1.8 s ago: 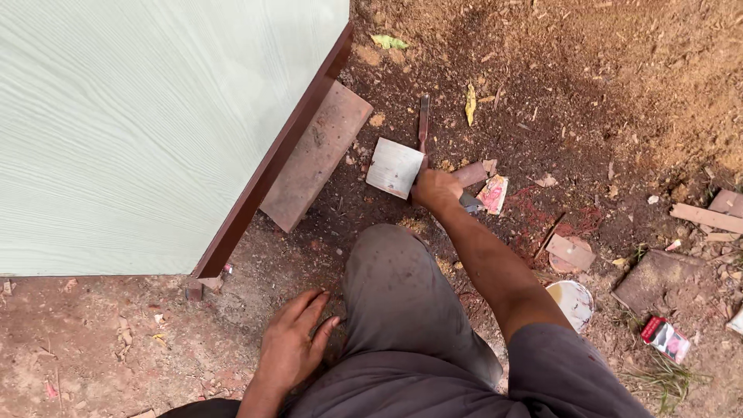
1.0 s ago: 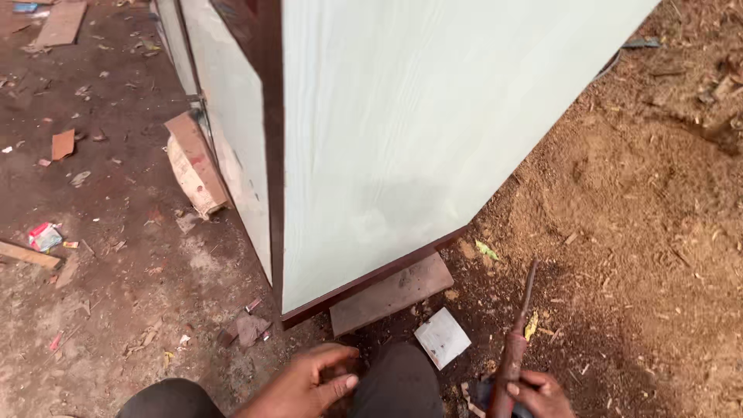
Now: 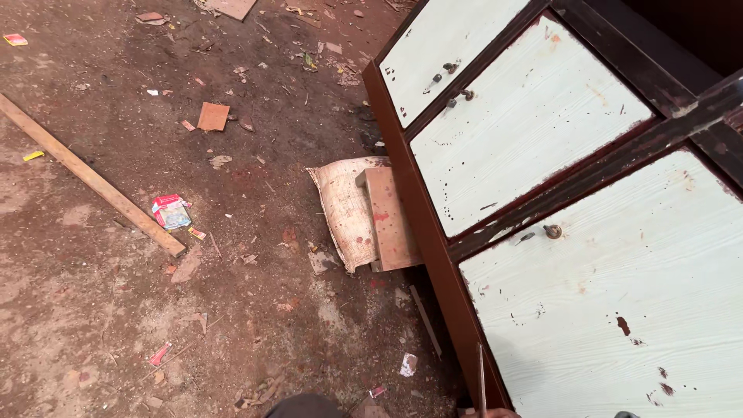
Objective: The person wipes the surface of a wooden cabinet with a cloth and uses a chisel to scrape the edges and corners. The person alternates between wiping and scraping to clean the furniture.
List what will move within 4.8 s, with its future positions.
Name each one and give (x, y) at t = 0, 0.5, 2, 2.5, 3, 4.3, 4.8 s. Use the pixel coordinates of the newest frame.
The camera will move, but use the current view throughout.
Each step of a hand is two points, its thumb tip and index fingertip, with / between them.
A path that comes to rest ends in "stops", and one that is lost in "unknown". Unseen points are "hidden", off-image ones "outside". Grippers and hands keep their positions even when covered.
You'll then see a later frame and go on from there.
chisel with reddish wooden handle: (483, 401) outside outside (460, 417) outside (434, 396) (432, 401)
gray cloth: (627, 415) (517, 414) outside outside outside outside outside
left hand: (493, 382)/(504, 389) outside outside outside outside (452, 398)/(449, 398) (457, 398)/(455, 399)
right hand: (513, 386)/(506, 370) (494, 390)/(498, 376) outside outside outside outside outside

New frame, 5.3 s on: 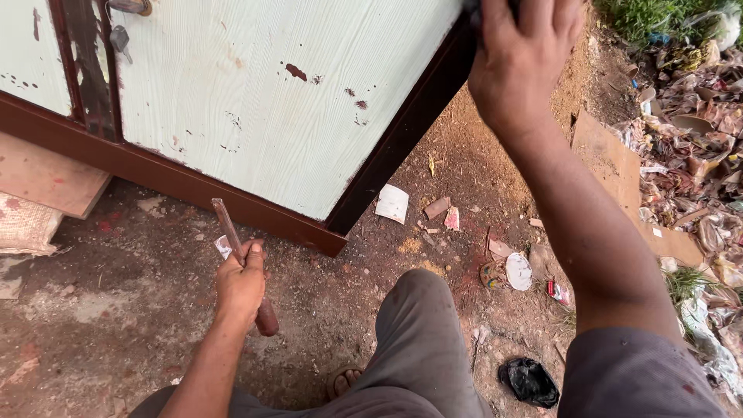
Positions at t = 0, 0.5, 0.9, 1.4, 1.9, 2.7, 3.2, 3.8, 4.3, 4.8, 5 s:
chisel with reddish wooden handle: (244, 267) (242, 269) (241, 270) (240, 274) (255, 261) (235, 260) (241, 266) (243, 282) (329, 298) (363, 298) (365, 279)
gray cloth: (478, 8) (395, 153) (438, 99) (351, 226) (345, 226) (434, 95) (399, 201) (367, 299) (364, 302) (348, 288) (357, 274)
left hand: (257, 247)/(263, 243) (257, 253)/(261, 250) (256, 250)/(261, 250) (255, 256)/(259, 254) (268, 242)/(271, 243) (250, 244)/(253, 242) (252, 250)/(256, 248) (256, 256)/(256, 258) (350, 283)/(336, 274) (387, 298)/(378, 273) (391, 281)/(364, 244)
right hand: (457, 67)/(449, 41) (383, 191)/(374, 169) (416, 132)/(410, 114) (345, 253)/(327, 230) (341, 249)/(327, 226) (410, 131)/(395, 113) unknown

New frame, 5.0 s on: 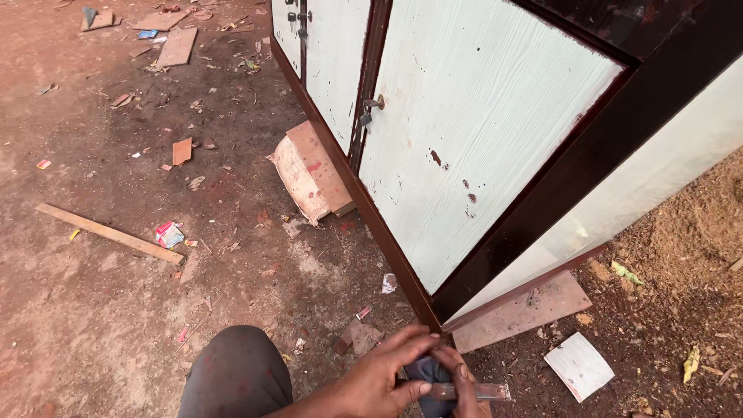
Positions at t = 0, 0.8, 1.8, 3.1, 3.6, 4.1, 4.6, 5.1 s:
chisel with reddish wooden handle: (434, 390) outside (424, 401) (436, 393) (435, 403) (437, 391) (428, 381) (411, 365)
gray cloth: (430, 379) (376, 286) (360, 308) (377, 335) stops
left hand: (430, 396)/(441, 347) (364, 283)/(367, 270) (363, 303)/(379, 304) (374, 334)/(400, 312) (367, 332)/(392, 311) stops
right hand: (464, 366)/(434, 353) (533, 414)/(496, 397) (455, 367)/(461, 358) (442, 351)/(445, 360) (446, 350)/(451, 357) (443, 345)/(448, 349) (435, 340)/(443, 338) (453, 335)/(443, 331)

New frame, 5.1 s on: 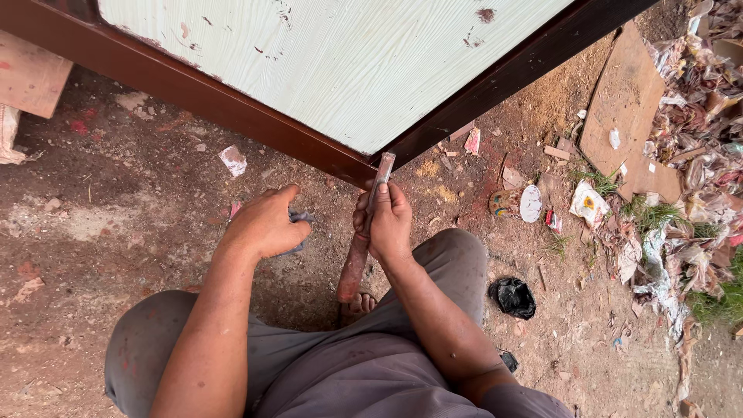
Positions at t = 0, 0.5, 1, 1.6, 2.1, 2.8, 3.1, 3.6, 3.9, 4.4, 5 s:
chisel with reddish wooden handle: (365, 228) (372, 203) (391, 203) (404, 186) (387, 209) (383, 196) (377, 210) (397, 182) (384, 198) (394, 179) (381, 200)
right hand: (386, 178)/(371, 179) (394, 169)/(377, 168) (421, 155)/(403, 152) (434, 149)/(416, 146) (420, 153)/(403, 152) (418, 158)/(400, 157) (421, 158)/(403, 157) (435, 143)/(416, 143) (420, 154)/(403, 154) (429, 147)/(411, 146) (418, 158)/(400, 157)

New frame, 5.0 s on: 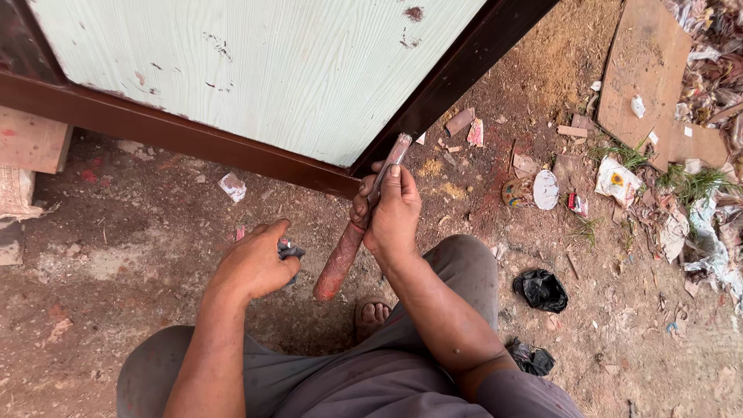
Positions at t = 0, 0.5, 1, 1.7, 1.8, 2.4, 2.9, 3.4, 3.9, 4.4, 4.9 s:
chisel with reddish wooden handle: (362, 217) (373, 194) (364, 208) (361, 234) (359, 217) (371, 203) (354, 247) (415, 150) (398, 169) (421, 146) outside
gray cloth: (289, 253) (287, 236) (284, 240) (287, 260) (286, 242) (288, 245) (283, 259) (287, 246) (284, 245) (286, 241) (278, 246)
right hand: (394, 172)/(377, 173) (401, 169)/(381, 171) (397, 168)/(378, 170) (391, 167)/(374, 171) (389, 169)/(372, 174) (399, 166)/(380, 168) (386, 178)/(371, 178) (451, 108)/(428, 110) (450, 88)/(427, 93) (463, 91)/(439, 93) outside

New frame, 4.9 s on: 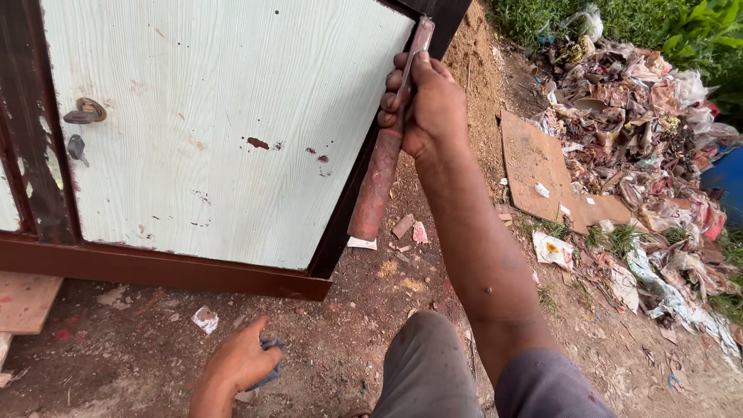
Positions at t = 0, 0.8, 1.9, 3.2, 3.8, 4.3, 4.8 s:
chisel with reddish wooden handle: (395, 125) hidden (297, 379) (284, 384) (277, 372) hidden hidden
gray cloth: (269, 358) (316, 364) (365, 250) (343, 246) (411, 64) hidden hidden
left hand: (279, 355)/(264, 318) (309, 349)/(322, 314) (231, 329)/(262, 331) (228, 330)/(255, 336) (221, 314)/(248, 321) stops
right hand: (421, 70)/(402, 76) (347, 327)/(316, 333) (363, 258)/(366, 237) (350, 271)/(331, 250) (385, 113)/(404, 68) outside outside

